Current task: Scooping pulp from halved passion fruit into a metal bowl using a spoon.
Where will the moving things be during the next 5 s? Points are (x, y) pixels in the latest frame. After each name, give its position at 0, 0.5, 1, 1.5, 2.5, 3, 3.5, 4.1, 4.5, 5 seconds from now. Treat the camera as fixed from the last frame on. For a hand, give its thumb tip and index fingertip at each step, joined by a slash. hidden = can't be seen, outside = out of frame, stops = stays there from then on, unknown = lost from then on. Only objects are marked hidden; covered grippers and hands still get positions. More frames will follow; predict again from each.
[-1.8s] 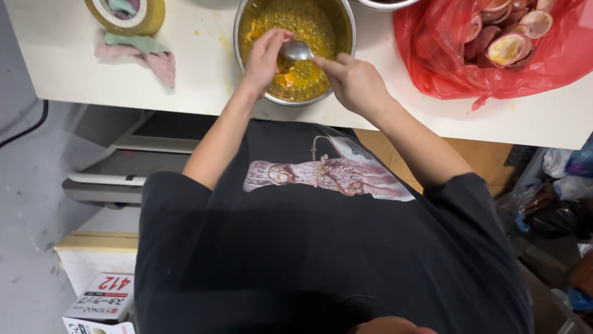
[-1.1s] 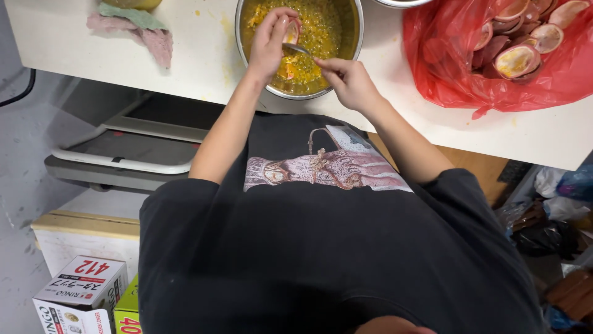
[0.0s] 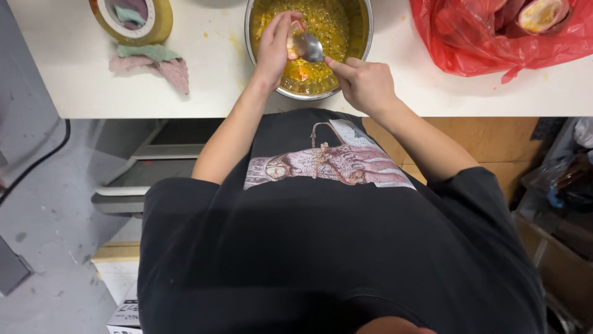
metal spoon: (313, 51) (309, 53) (312, 46) (317, 49) (338, 51) (347, 51) (334, 39) (344, 37) (337, 51) (345, 42)
passion fruit half: (295, 39) (293, 39) (297, 39) (292, 31) (326, 23) (310, 10) (307, 36) (306, 43) stops
left hand: (286, 17)/(300, 17) (289, 19)/(302, 20) (293, 24)/(304, 23) (286, 20)/(298, 15) (320, 35)/(326, 10) (310, 3)/(306, 2) (310, 49)/outside (308, 61)/(297, 11) (308, 63)/(297, 18) (305, 53)/(299, 19)
right hand: (334, 72)/(325, 61) (330, 77)/(320, 62) (331, 70)/(323, 58) (339, 74)/(328, 66) (352, 74)/(350, 59) (358, 77)/(357, 62) (350, 67)/(350, 48) (353, 69)/(352, 51) (350, 79)/(349, 61) (352, 74)/(355, 56)

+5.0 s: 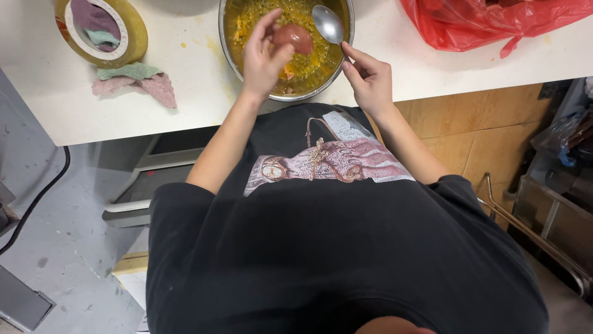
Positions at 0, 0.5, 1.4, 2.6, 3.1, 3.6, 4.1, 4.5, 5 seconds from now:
metal spoon: (333, 31) (333, 31) (310, 30) (298, 40) (292, 52) (268, 50) (249, 44) (249, 46) (253, 47)
passion fruit half: (293, 39) (286, 37) (291, 16) (269, 17) (262, 18) (219, 24) (216, 22) stops
left hand: (290, 49)/(280, 14) (279, 30)/(283, 19) (287, 9)/outside (269, 17)/(273, 3) (252, 5)/outside (239, 35)/(216, 7) (235, 32)/(211, 3) (235, 31)/(213, 2) (233, 29)/outside
right hand: (344, 64)/(345, 44) (345, 65)/(346, 45) (334, 59)/(323, 49) (320, 67)/(308, 50) (317, 71)/(307, 57) (291, 70)/(282, 57) (273, 66)/(260, 53) (274, 67)/(261, 55) (276, 67)/(265, 56)

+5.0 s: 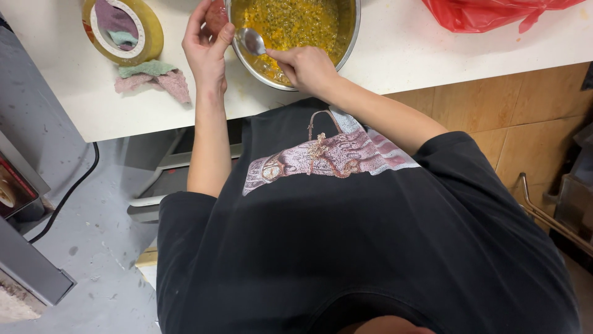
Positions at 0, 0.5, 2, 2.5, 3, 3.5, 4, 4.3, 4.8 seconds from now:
metal spoon: (256, 45) (254, 45) (346, 66) (327, 44) (323, 42) (323, 18) (284, 33) (285, 47) (288, 50)
passion fruit half: hidden hidden hidden hidden outside (270, 8) (270, 31) (271, 27) (275, 26)
right hand: (279, 63)/(267, 52) (278, 65)/(266, 54) (340, 69)/(335, 60) (343, 61)/(334, 47) (342, 62)/(333, 47) (348, 51)/(341, 31) (315, 53)/(302, 41) (312, 60)/(303, 53) (313, 63)/(306, 58)

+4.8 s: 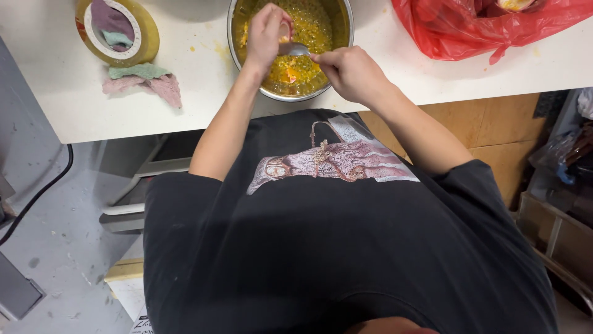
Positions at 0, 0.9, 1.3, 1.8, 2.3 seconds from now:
passion fruit half: (284, 31) (284, 36) (284, 30) (285, 25) (243, 29)
left hand: (278, 10)/(287, 21) (281, 13)/(289, 20) (280, 10)/(289, 19) (282, 6)/(290, 15) (239, 17)/(244, 21)

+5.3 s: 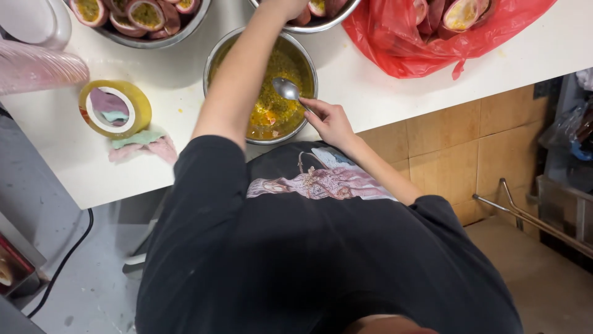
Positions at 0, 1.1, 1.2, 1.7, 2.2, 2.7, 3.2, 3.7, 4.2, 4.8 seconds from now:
metal spoon: (291, 93) (256, 93) (251, 94) (249, 108) (251, 98) (260, 101) (264, 109) (261, 109) (259, 116) (223, 120)
passion fruit half: hidden (233, 88) (233, 92) (241, 90) (240, 87) (245, 87) (242, 88) (238, 88) (213, 102) (200, 109)
left hand: (308, 10)/(304, 19) (215, 72)/(230, 66) (218, 75)/(235, 73) (233, 76)/(246, 80) (233, 75)/(247, 78) (242, 78)/(252, 81) (236, 77)/(247, 79) (230, 74)/(243, 77) (217, 94)/(220, 91) (195, 102)/(200, 93)
right hand: (306, 113)/(301, 98) (282, 117)/(273, 100) (279, 117)/(269, 100) (273, 122)/(262, 113) (275, 114)/(264, 102) (286, 115)/(277, 108) (283, 123)/(275, 116) (283, 129)/(273, 118) (280, 130)/(270, 120) (249, 136)/(235, 126)

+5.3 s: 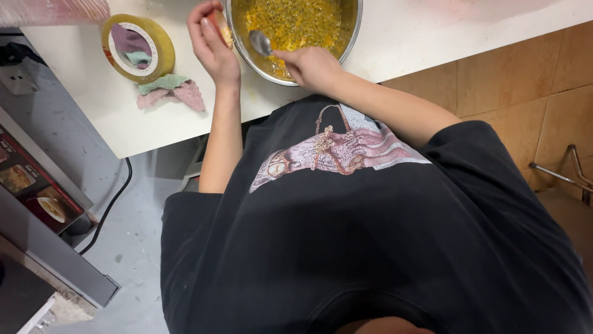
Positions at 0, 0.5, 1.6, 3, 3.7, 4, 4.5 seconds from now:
metal spoon: (264, 46) (318, 29) outside outside outside outside outside
passion fruit half: (221, 29) (266, 15) hidden hidden hidden hidden hidden
left hand: (204, 21)/(213, 5) outside outside outside outside stops
right hand: (289, 63)/(274, 50) (325, 61)/(331, 39) outside outside outside outside (379, 1)/outside

